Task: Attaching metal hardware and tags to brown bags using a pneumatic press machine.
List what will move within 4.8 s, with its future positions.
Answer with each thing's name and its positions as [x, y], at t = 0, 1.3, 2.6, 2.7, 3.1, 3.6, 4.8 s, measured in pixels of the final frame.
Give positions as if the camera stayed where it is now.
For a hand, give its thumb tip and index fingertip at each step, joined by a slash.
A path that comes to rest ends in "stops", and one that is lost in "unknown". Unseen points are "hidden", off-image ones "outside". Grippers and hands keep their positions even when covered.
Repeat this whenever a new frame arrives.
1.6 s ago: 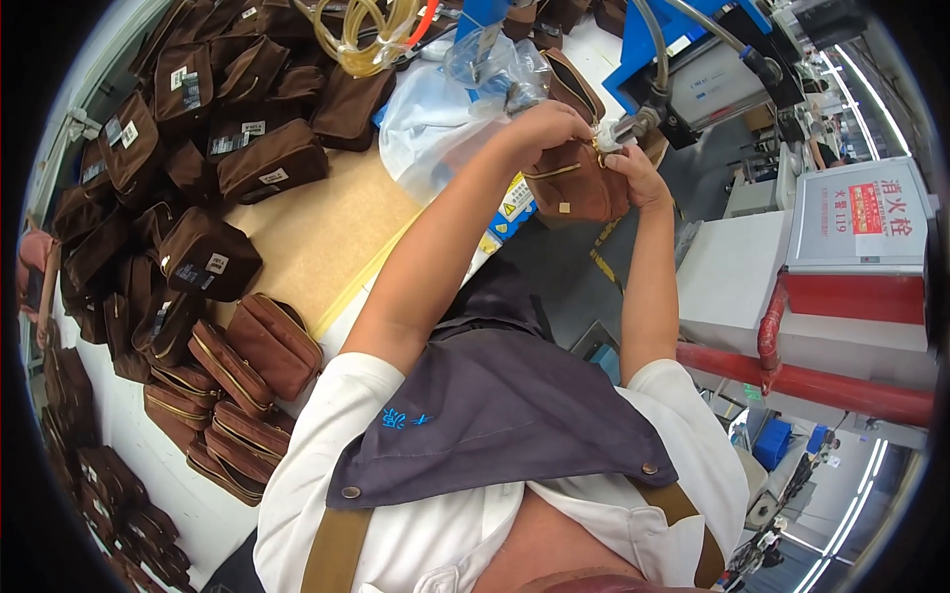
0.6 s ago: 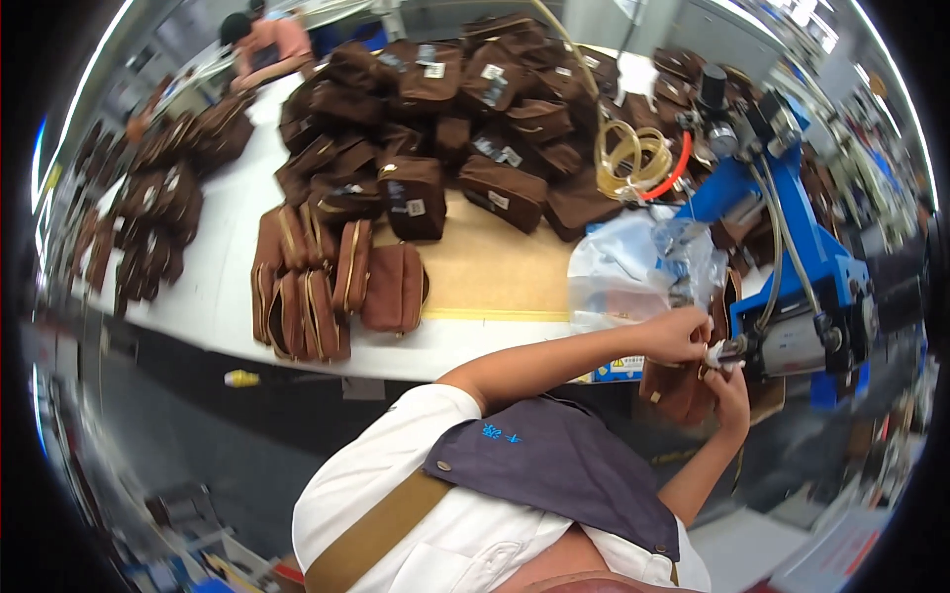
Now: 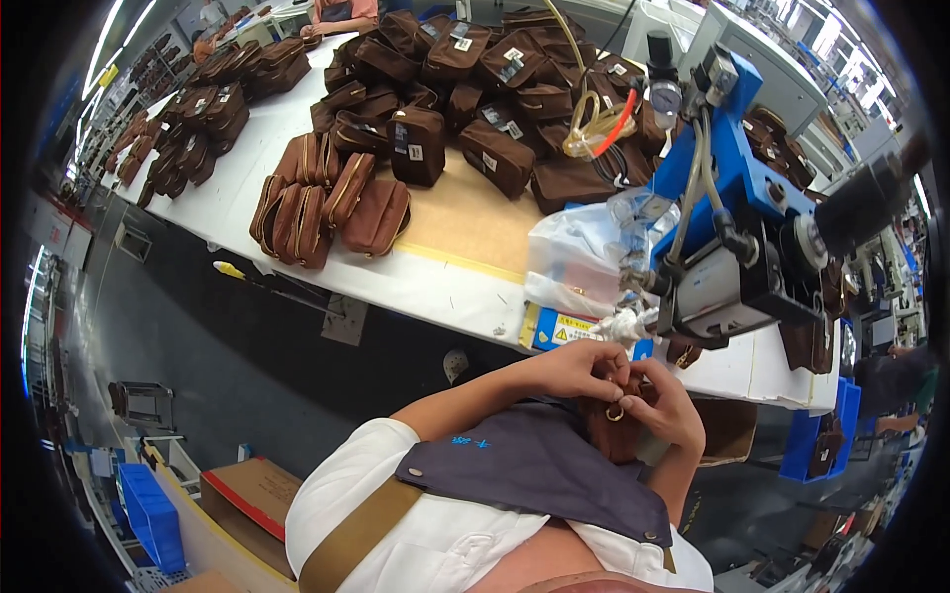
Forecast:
brown pouch with gold zipper: [377, 216] [377, 216] [373, 208] [373, 208] [368, 200] [358, 175] [474, 226]
brown pouch with gold zipper: [347, 190] [347, 190] [347, 190] [347, 190] [347, 190] [344, 189] [450, 235]
bunch of three brown zip pouches: [309, 159] [309, 159] [315, 196] [315, 193] [315, 172] [315, 170] [374, 210]
left hand: [620, 400]/[619, 388] [436, 292]/[438, 289] [292, 170]/[280, 182] [291, 161]/[279, 168] [300, 149]/[302, 137] [334, 162]/[314, 141] [355, 197]/[354, 168]
right hand: [620, 410]/[629, 368] [695, 365]/[710, 354] [402, 223]/[413, 233] [401, 226]/[413, 233] [397, 221]/[410, 228] [351, 196]/[388, 180] [477, 251]/[497, 237]

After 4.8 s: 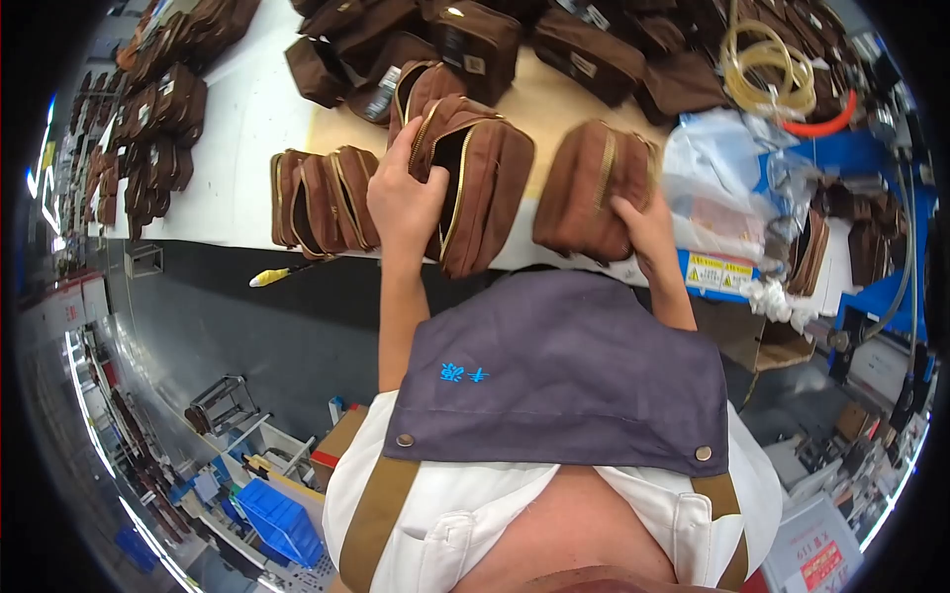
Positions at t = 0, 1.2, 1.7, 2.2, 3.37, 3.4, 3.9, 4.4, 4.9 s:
brown pouch with gold zipper: [626, 190] [626, 167] [675, 183] [729, 163] [713, 184] [714, 183] [614, 183] [623, 197] [622, 184]
brown pouch with gold zipper: [576, 187] [547, 177] stops
left hand: [432, 164]/[414, 121] [580, 201]/[597, 179] [614, 195]/[639, 181] [639, 180]/[655, 184] [640, 187]/[654, 175] [642, 187]/[656, 174] [671, 213]/[666, 194] [667, 217]/[666, 213] [665, 226]/[663, 219]
right hand: [609, 200]/[621, 173] [701, 224]/[706, 224] [754, 240]/[750, 229] [899, 282]/[908, 274] unknown

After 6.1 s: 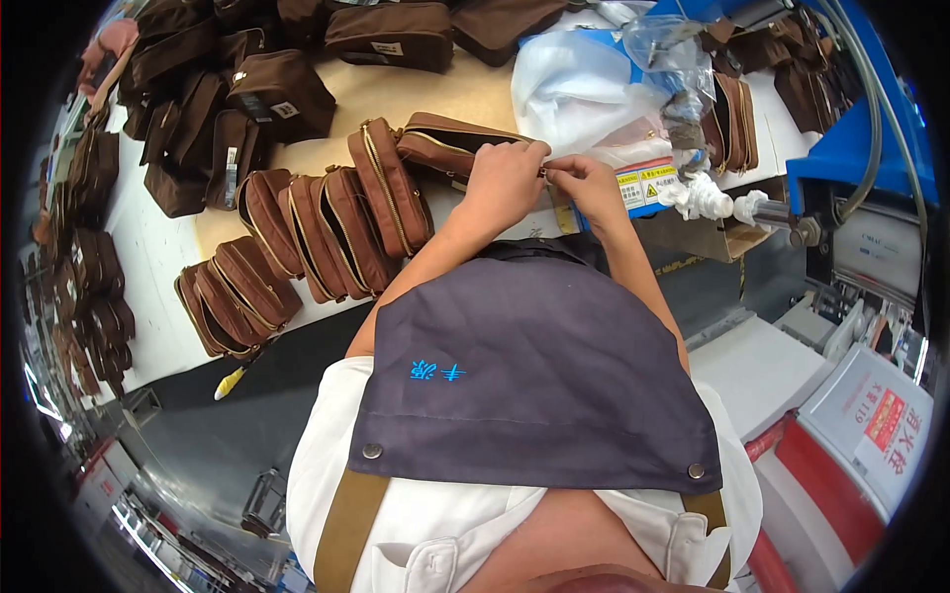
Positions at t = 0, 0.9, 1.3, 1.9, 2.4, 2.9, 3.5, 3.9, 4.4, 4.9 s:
brown pouch with gold zipper: [453, 148] [448, 151] [447, 152] [535, 189] [646, 305] [701, 239] [687, 232] [687, 235] [681, 237] [725, 267]
gold metal ring clasp: [545, 169] [543, 175] [545, 176] [575, 152] [685, 285] [711, 215] [721, 214] [722, 212] [724, 207] [785, 263]
left hand: [540, 178]/[543, 155] [537, 185]/[542, 166] [537, 184]/[544, 165] [564, 162]/[557, 144] [697, 276]/[696, 263] [720, 192]/[707, 190] [727, 181]/[710, 184] [729, 182]/[711, 182] [727, 182]/[709, 178] [525, 138]/[523, 115]
right hand: [551, 172]/[547, 168] [548, 179]/[547, 177] [548, 172]/[548, 168] [578, 172]/[585, 126] [681, 300]/[672, 259] [714, 226]/[719, 189] [722, 219]/[713, 178] [727, 215]/[713, 179] [697, 227]/[721, 203] [772, 267]/[782, 234]

